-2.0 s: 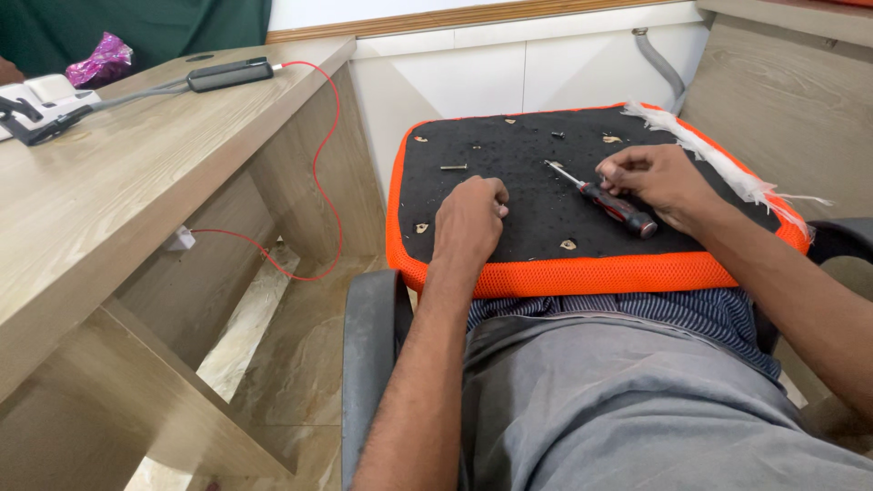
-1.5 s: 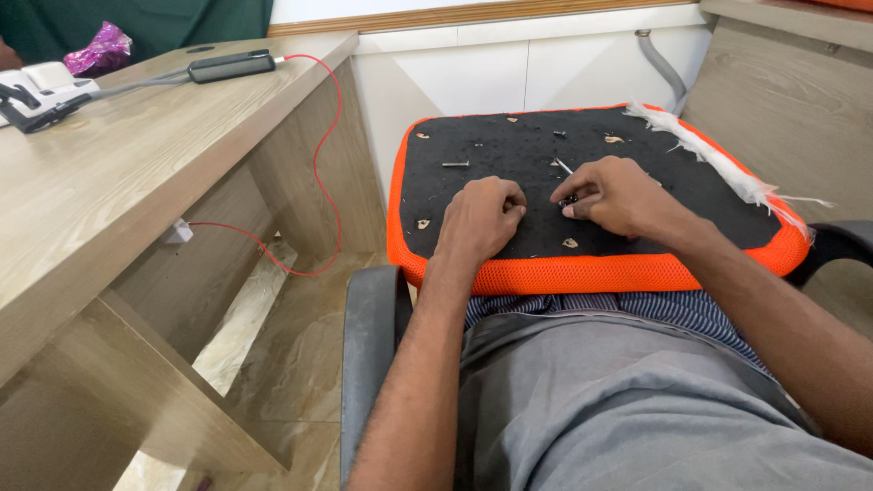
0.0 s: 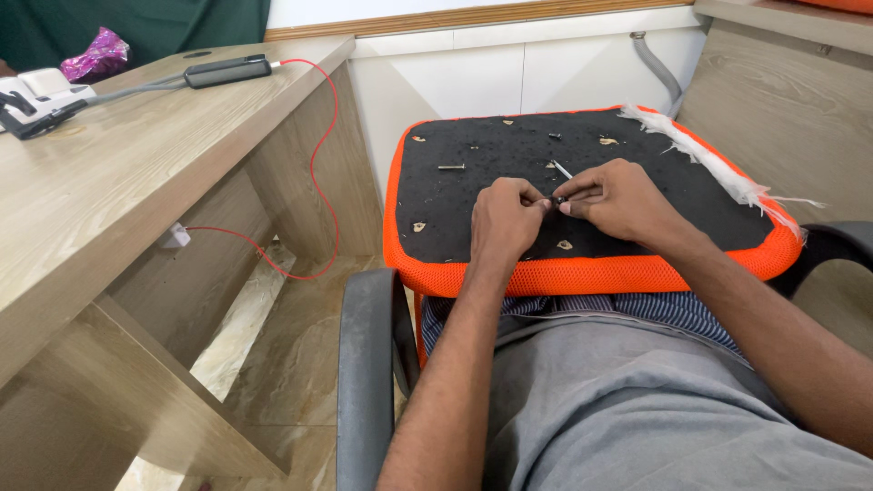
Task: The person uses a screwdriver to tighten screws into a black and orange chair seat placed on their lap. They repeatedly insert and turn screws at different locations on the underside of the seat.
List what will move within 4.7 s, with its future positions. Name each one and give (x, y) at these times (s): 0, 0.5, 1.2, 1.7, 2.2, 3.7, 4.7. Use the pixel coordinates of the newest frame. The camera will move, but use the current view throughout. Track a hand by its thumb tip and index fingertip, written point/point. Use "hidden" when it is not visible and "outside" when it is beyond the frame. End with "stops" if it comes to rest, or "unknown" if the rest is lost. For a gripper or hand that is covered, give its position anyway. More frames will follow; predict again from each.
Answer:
red and black screwdriver: (567, 175) (567, 175) (567, 175) (567, 175) (598, 191) (568, 202) (569, 201)
long dark bolt: (535, 202) (540, 204) (548, 206) hidden hidden (517, 206) (517, 206)
small black screw: hidden hidden (569, 200) (555, 198) (543, 182) (494, 194) (495, 195)
left hand: (548, 200)/(542, 202) (539, 204)/(536, 204) (549, 213)/(548, 205) (557, 205)/(559, 182) (545, 183)/(539, 171) (486, 195)/(488, 188) (487, 194)/(487, 192)
right hand: (567, 209)/(559, 194) (574, 197)/(572, 190) (576, 208)/(565, 192) (567, 205)/(562, 199) (565, 191)/(572, 163) (588, 209)/(571, 191) (586, 208)/(569, 190)

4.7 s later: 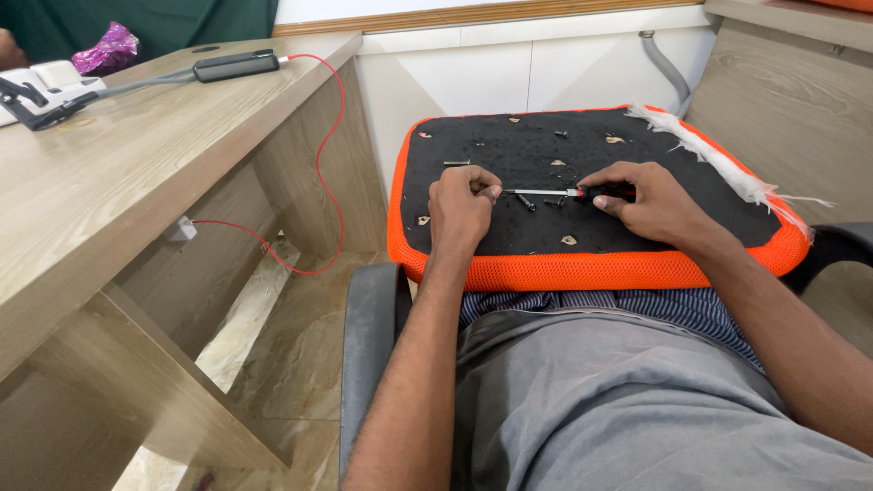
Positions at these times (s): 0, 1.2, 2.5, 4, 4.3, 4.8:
red and black screwdriver: (581, 192) (582, 197) (622, 158) (628, 153) (643, 136) (652, 125)
small black screw: (503, 190) (509, 188) (564, 109) (554, 175) (573, 178) (578, 215)
left hand: (495, 188)/(495, 187) (502, 184)/(502, 181) (510, 182)/(504, 180) (576, 240)/(570, 220) stops
right hand: (594, 204)/(578, 186) (602, 194)/(582, 186) (626, 168)/(620, 153) (693, 88)/(640, 123) (651, 128)/(644, 121) (666, 72)/(665, 88)

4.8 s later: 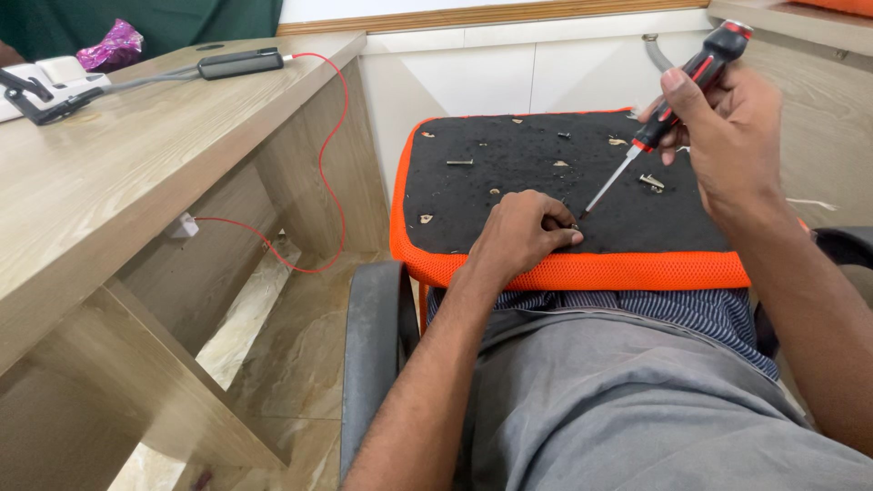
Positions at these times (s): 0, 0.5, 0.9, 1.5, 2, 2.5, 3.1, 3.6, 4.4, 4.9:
red and black screwdriver: (657, 127) (646, 132) (615, 127) (612, 122) (614, 121) (617, 124) (606, 120) (626, 121) (612, 120) (609, 120)
small black screw: (582, 215) (577, 223) (577, 225) (575, 230) (574, 235) (573, 237) hidden hidden (575, 237) (573, 236)
left hand: (579, 238)/(571, 226) (580, 238)/(570, 224) (582, 237)/(570, 225) (582, 234)/(570, 225) (585, 220)/(574, 216) (593, 212)/(578, 201) (592, 189)/(598, 194) (601, 199)/(590, 195) (593, 197)/(589, 189) (595, 202)/(583, 203)
right hand: (673, 74)/(672, 90) (644, 93)/(651, 95) (609, 135)/(602, 105) (598, 145)/(583, 112) (594, 133)/(583, 126) (595, 135)/(609, 115) (605, 132)/(597, 116) (614, 127)/(595, 114) (607, 130)/(593, 119) (611, 131)/(598, 125)

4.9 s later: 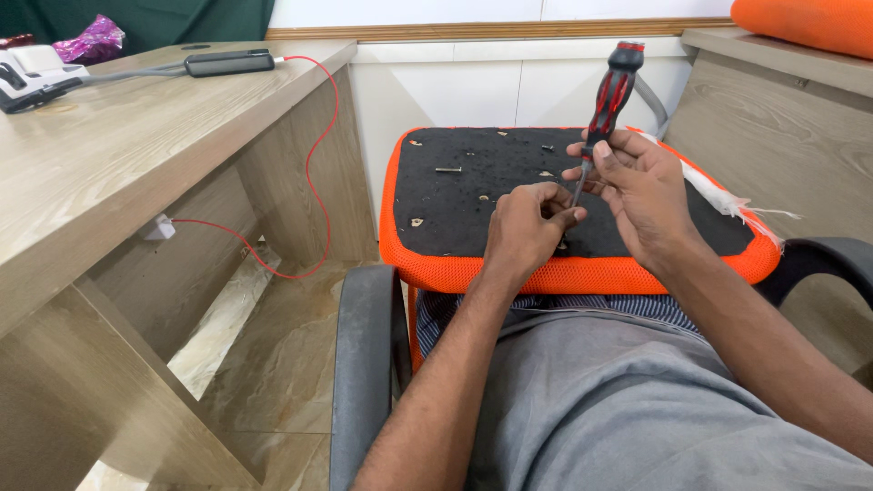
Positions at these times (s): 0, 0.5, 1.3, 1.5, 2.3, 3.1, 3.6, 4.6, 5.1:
right hand: (599, 144)/(586, 138) (596, 144)/(578, 137) (594, 145)/(574, 141) (588, 148)/(572, 147) (590, 146)/(577, 144) (599, 143)/(581, 140) (594, 143)/(601, 127) (589, 147)/(584, 125) (596, 155)/(580, 131)

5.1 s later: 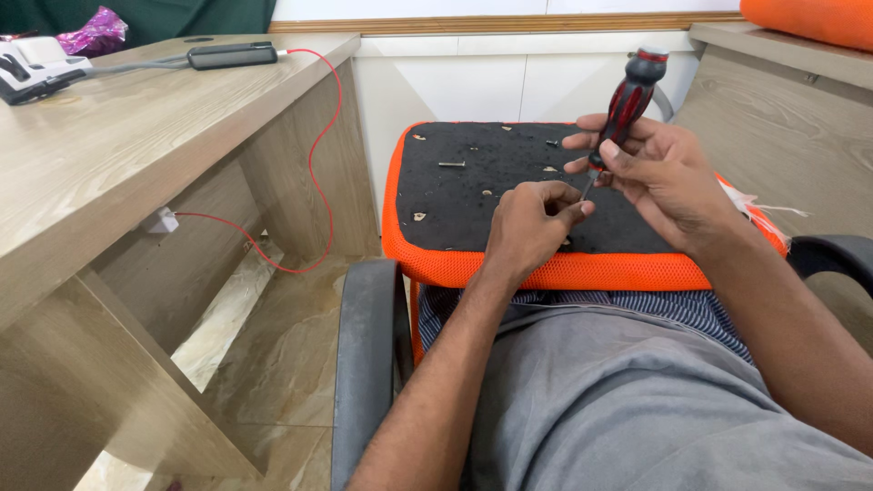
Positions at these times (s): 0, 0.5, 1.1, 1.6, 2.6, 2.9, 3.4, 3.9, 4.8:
right hand: (603, 150)/(587, 125) (629, 132)/(598, 116) (606, 140)/(581, 129) (611, 141)/(587, 121) (605, 143)/(576, 140) (599, 141)/(599, 122) (598, 139)/(595, 130) (602, 144)/(586, 133) (607, 144)/(589, 136)

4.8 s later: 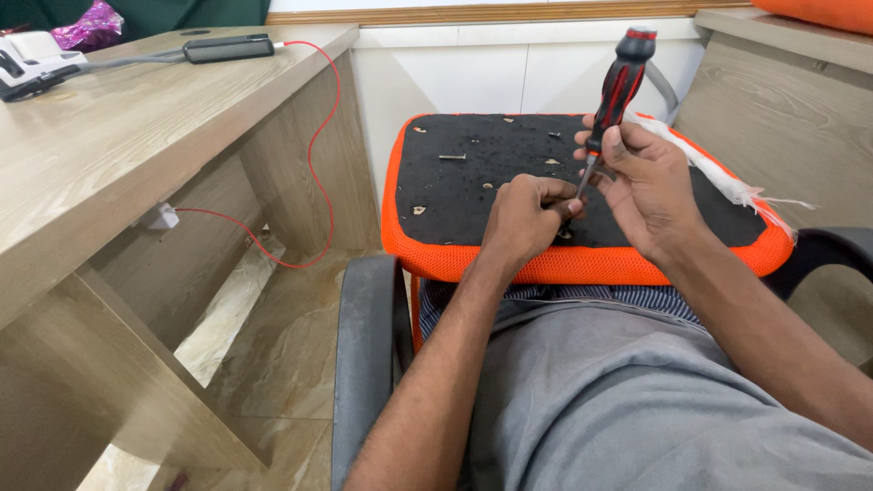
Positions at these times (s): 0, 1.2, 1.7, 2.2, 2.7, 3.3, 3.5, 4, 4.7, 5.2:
red and black screwdriver: (606, 123) (608, 126) (609, 124) (619, 124) (610, 124) (612, 129) (633, 137) (616, 127) stops
right hand: (608, 133)/(590, 125) (611, 128)/(588, 115) (592, 133)/(603, 120) (607, 125)/(608, 121) (610, 116)/(601, 108) (625, 116)/(602, 103) (611, 118)/(596, 113) (600, 127)/(602, 119) (604, 131)/(593, 113) (600, 134)/(604, 120)

